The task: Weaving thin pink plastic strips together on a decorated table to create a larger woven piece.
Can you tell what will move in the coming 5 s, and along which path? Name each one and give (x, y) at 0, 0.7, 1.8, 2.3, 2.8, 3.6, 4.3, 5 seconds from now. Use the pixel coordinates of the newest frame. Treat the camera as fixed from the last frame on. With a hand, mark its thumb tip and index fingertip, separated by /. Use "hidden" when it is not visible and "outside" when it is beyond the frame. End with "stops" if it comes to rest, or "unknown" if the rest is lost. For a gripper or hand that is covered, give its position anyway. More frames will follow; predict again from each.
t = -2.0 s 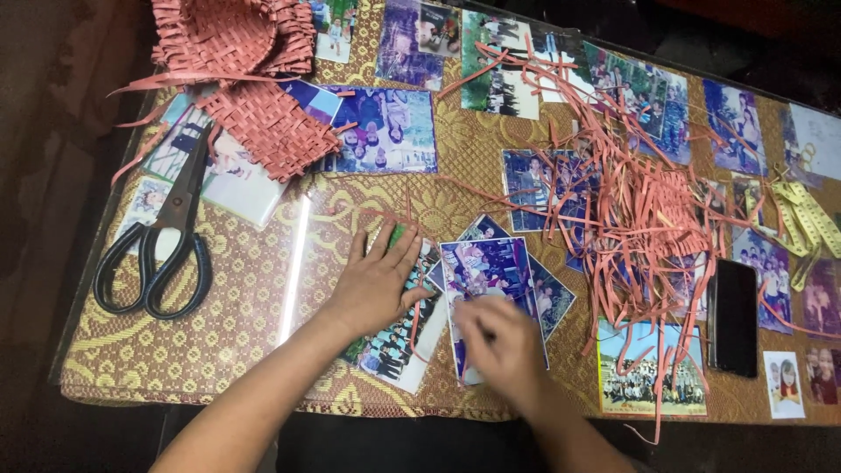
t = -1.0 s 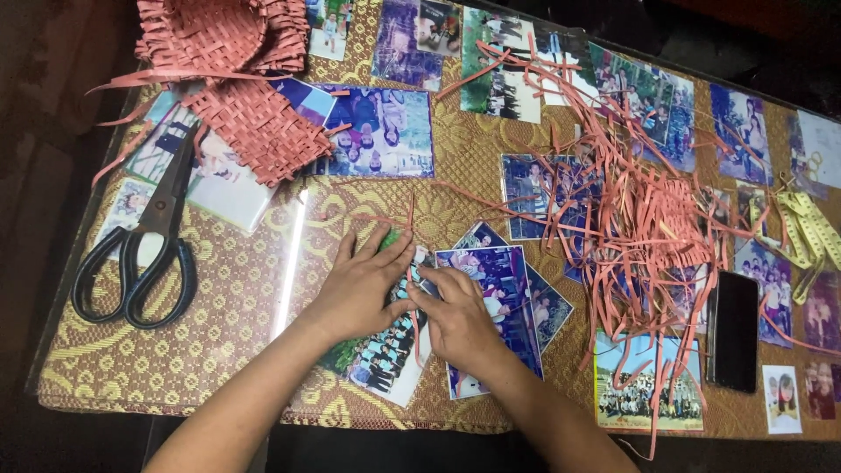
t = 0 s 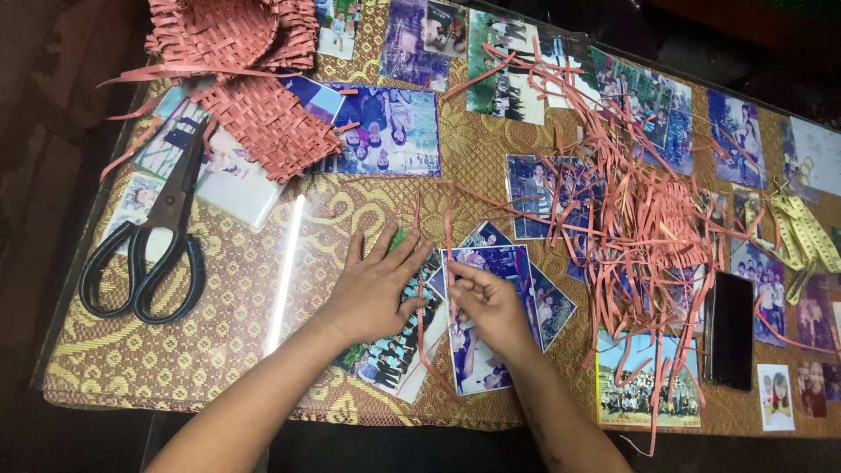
thin pink plastic strip: (449, 282) (433, 279) (429, 283) (430, 286) (435, 287) (413, 292) (416, 287) (421, 292)
long pink plastic strip: hidden hidden (617, 182) outside (752, 292) (418, 274) (416, 277) (429, 320)
left hand: (426, 303)/(430, 242) (427, 305)/(430, 250) (428, 301)/(434, 251) (428, 304)/(435, 253) (434, 306)/(439, 256) (408, 320)/(415, 274) (416, 305)/(416, 271) (418, 306)/(421, 269)
right hand: (453, 292)/(452, 264) (437, 306)/(431, 274) (619, 170)/(603, 182) outside (797, 227)/(766, 225) (432, 222)/(429, 223) (421, 234)/(418, 221) (459, 298)/(467, 281)

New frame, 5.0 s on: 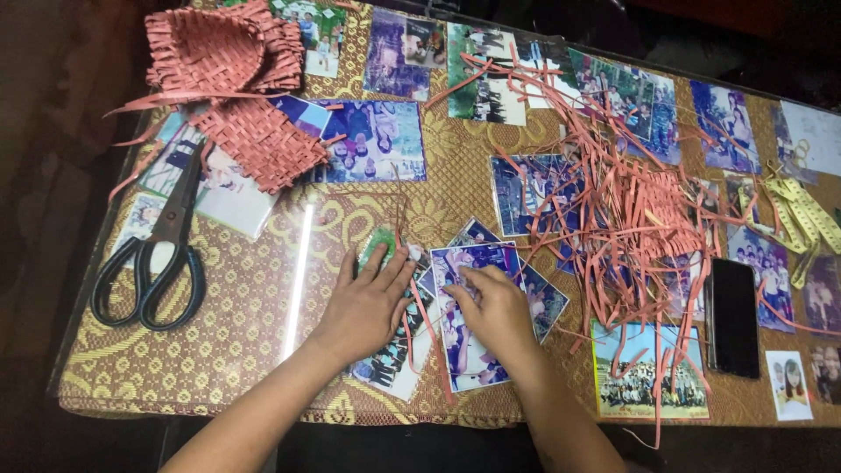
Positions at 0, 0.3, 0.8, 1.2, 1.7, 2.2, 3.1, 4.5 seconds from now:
thin pink plastic strip: (460, 286) (475, 301) (513, 275) (433, 273) (423, 269) (422, 286) (424, 274) (423, 282)
right hand: (451, 290)/(459, 274) (491, 290)/(490, 283) (529, 290)/(514, 282) (436, 273)/(433, 271) (427, 277)/(419, 268) (426, 314)/(424, 282) (416, 319)/(416, 278) (425, 324)/(419, 303)

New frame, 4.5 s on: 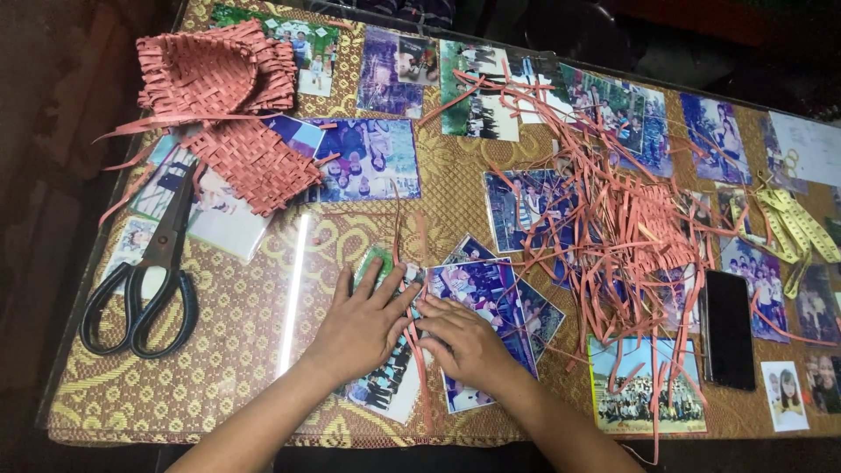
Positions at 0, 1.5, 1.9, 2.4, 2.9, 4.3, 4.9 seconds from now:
left hand: (412, 322)/(420, 282) (412, 320)/(414, 280) (413, 321)/(414, 284) (412, 320)/(414, 284) (411, 320)/(418, 282) (375, 300)/(373, 290) (397, 278)/(394, 290)
right hand: (421, 343)/(415, 321) (428, 298)/(421, 284) (421, 315)/(414, 296) (424, 329)/(412, 315) (422, 339)/(408, 314) (412, 340)/(405, 310) (401, 346)/(408, 317)

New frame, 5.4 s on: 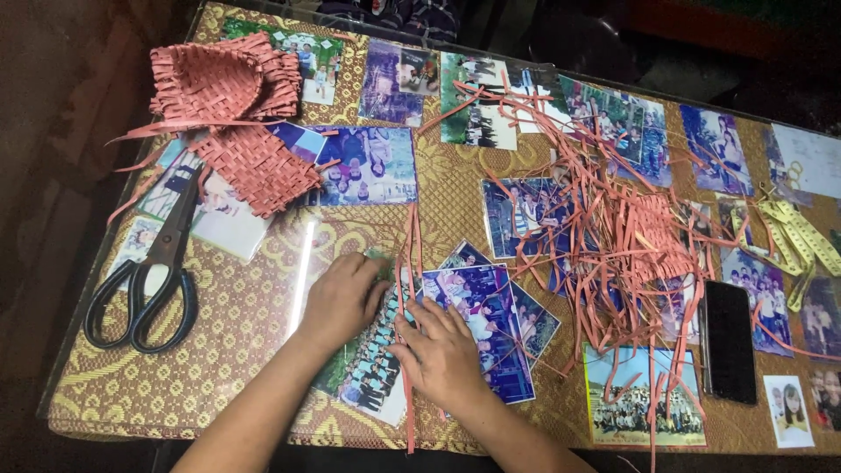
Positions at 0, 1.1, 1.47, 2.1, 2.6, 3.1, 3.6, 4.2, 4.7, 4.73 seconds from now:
left hand: (391, 285)/(385, 273) (391, 304)/(381, 300) (383, 296)/(385, 292) (370, 308)/(386, 292) (381, 315)/(387, 301) (385, 315)/(366, 306) (388, 308)/(392, 301) (380, 321)/(385, 294) (392, 318)/(401, 276) (391, 323)/(403, 278)

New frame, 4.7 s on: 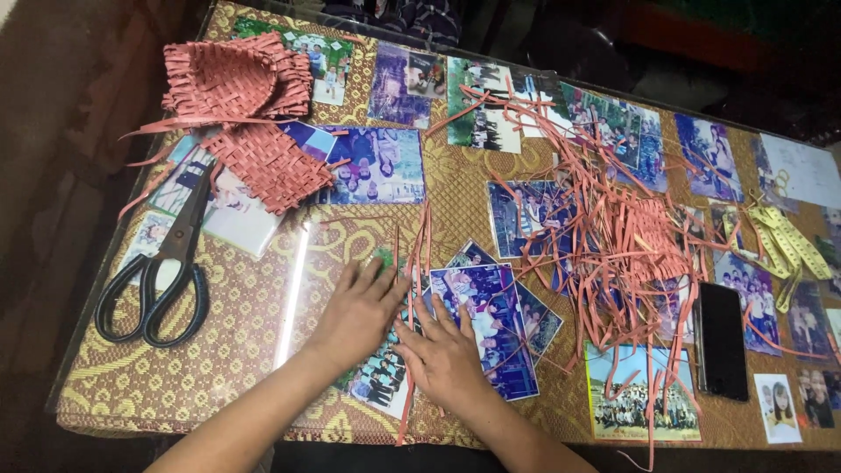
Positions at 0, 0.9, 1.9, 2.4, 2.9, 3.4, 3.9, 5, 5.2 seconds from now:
thin pink plastic strip: hidden hidden hidden (554, 239) (699, 175) (786, 168) outside (499, 301) (464, 285)
left hand: (403, 324)/(415, 280) (408, 315)/(422, 283) (411, 316)/(423, 281) (417, 317)/(428, 284) (421, 318)/(434, 284) (421, 318)/(432, 286) (421, 317)/(432, 284) (415, 317)/(422, 288) (414, 316)/(420, 288)
right hand: (398, 352)/(394, 323) (396, 356)/(392, 325) (406, 359)/(413, 342) (535, 250)/(553, 218) (684, 172)/(681, 179) (781, 158)/(789, 162) outside (488, 307)/(485, 300) (462, 295)/(468, 280)

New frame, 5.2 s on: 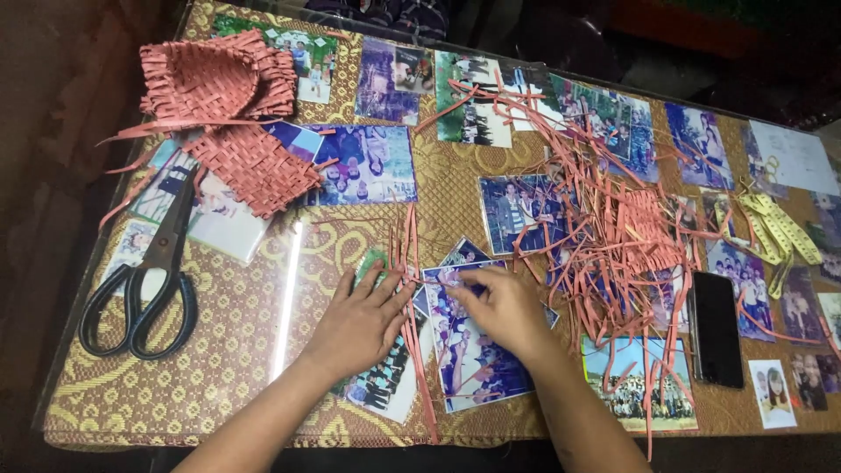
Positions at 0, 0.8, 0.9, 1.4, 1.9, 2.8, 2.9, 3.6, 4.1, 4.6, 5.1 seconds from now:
thin pink plastic strip: (457, 285) (530, 322) (538, 317) (459, 309) (420, 290) (423, 283) (424, 283) (425, 287) (425, 289) (421, 292) (418, 298)
right hand: (455, 295)/(461, 280) (539, 299)/(533, 296) (548, 302)/(540, 297) (459, 294)/(453, 259) (425, 298)/(420, 280) (429, 288)/(423, 288) (430, 288)/(424, 287) (427, 287)/(415, 274) (422, 316)/(417, 278) (417, 321)/(409, 270) (518, 304)/(530, 268)

